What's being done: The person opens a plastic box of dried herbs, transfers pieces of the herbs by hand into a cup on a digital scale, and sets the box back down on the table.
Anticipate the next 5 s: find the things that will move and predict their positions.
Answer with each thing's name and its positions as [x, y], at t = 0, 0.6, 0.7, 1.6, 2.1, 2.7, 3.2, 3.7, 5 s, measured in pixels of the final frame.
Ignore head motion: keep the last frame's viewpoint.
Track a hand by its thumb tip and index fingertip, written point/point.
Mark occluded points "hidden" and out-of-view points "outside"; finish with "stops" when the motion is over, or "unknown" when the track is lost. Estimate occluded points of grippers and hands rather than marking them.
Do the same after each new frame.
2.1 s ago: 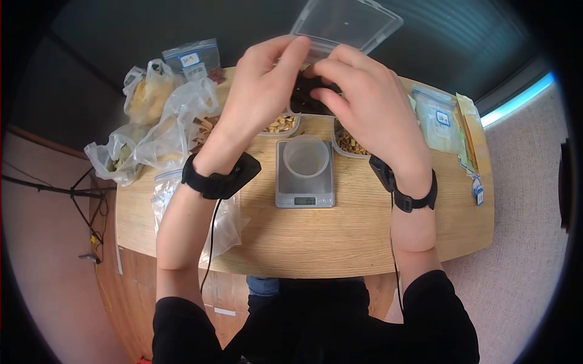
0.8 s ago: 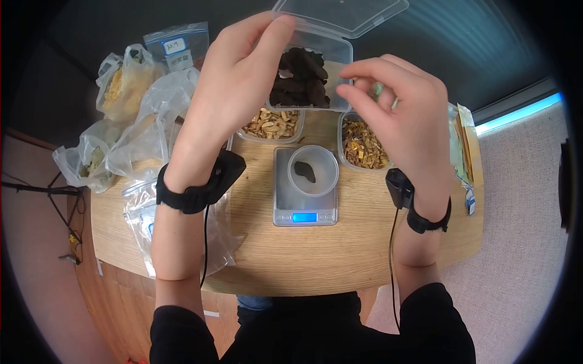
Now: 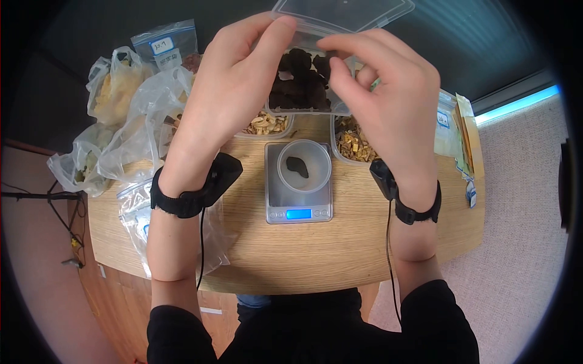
clear lidded plastic box of dark herbs: [305, 71] [278, 44] [280, 45] [334, 79] [292, 43] [308, 64] [334, 85] [317, 66] [324, 81]
dark brown herb slice: hidden [306, 167] [296, 175] [296, 175] [296, 175] [296, 175] [296, 175] [296, 175] hidden
left hand: [290, 20]/[295, 36] outside/[257, 5] [242, 1]/[263, 7] [325, 33]/[322, 56] [242, 2]/[264, 6] [282, 16]/[293, 23] [325, 41]/[328, 57] [292, 15]/[307, 34] [312, 35]/[309, 46]
right hand: [339, 63]/[330, 45] [318, 161]/[309, 156] [319, 168]/[310, 162] [322, 82]/[325, 76] [360, 120]/[354, 112] [333, 83]/[330, 67] [321, 83]/[324, 74] [353, 63]/[350, 56] [331, 102]/[332, 87]

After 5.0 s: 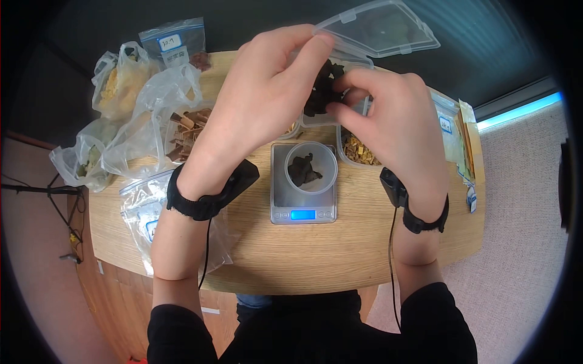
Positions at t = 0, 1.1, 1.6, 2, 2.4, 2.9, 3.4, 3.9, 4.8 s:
clear lidded plastic box of dark herbs: [335, 84] [326, 70] [334, 79] [306, 48] [310, 53] [336, 77] [329, 72] [313, 57] [342, 87]
small dark herb piece: hidden hidden hidden hidden hidden hidden [334, 72] [317, 151] hidden
left hand: [326, 38]/[321, 49] [305, 20]/[314, 32] [322, 28]/[324, 52] [265, 5]/[274, 8] [280, 9]/[291, 14] [323, 26]/[334, 49] [308, 21]/[322, 41] [280, 10]/[294, 15] [336, 37]/[343, 62]
right hand: [340, 105]/[341, 90] [337, 87]/[340, 70] [337, 90]/[336, 80] [352, 143]/[336, 139] [327, 145]/[324, 137] [326, 99]/[319, 83] [348, 85]/[349, 79] [332, 153]/[339, 145] [332, 89]/[333, 81]

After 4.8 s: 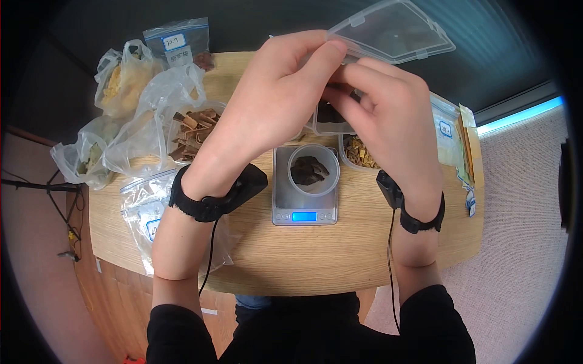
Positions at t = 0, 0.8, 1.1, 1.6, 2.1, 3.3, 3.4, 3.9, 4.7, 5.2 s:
clear lidded plastic box of dark herbs: [346, 91] [310, 54] [335, 75] [347, 91] [344, 88] [321, 60] [326, 64] [342, 84] [325, 65] [340, 88]
left hand: [342, 42]/[347, 66] [276, 9]/[291, 16] [323, 35]/[335, 38] [340, 43]/[342, 70] [336, 42]/[339, 71] [297, 16]/[314, 21] [304, 20]/[320, 27] [331, 36]/[343, 52] [299, 20]/[313, 26] [336, 51]/[343, 52]
right hand: [336, 92]/[337, 85] [331, 158]/[335, 153] [348, 86]/[342, 72] [332, 115]/[324, 107] [337, 107]/[338, 99] [333, 114]/[328, 106] [346, 89]/[341, 78] [347, 87]/[349, 82] [334, 117]/[329, 100] [340, 109]/[328, 81]

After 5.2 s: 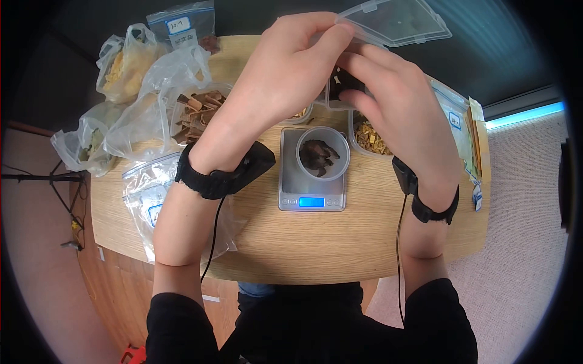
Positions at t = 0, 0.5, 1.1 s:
clear lidded plastic box of dark herbs: [353, 69] [351, 61] [332, 36]
left hand: [351, 31]/[356, 34] [342, 21]/[347, 26] outside
right hand: [353, 91]/[341, 61] [359, 64]/[358, 51] [350, 101]/[342, 84]

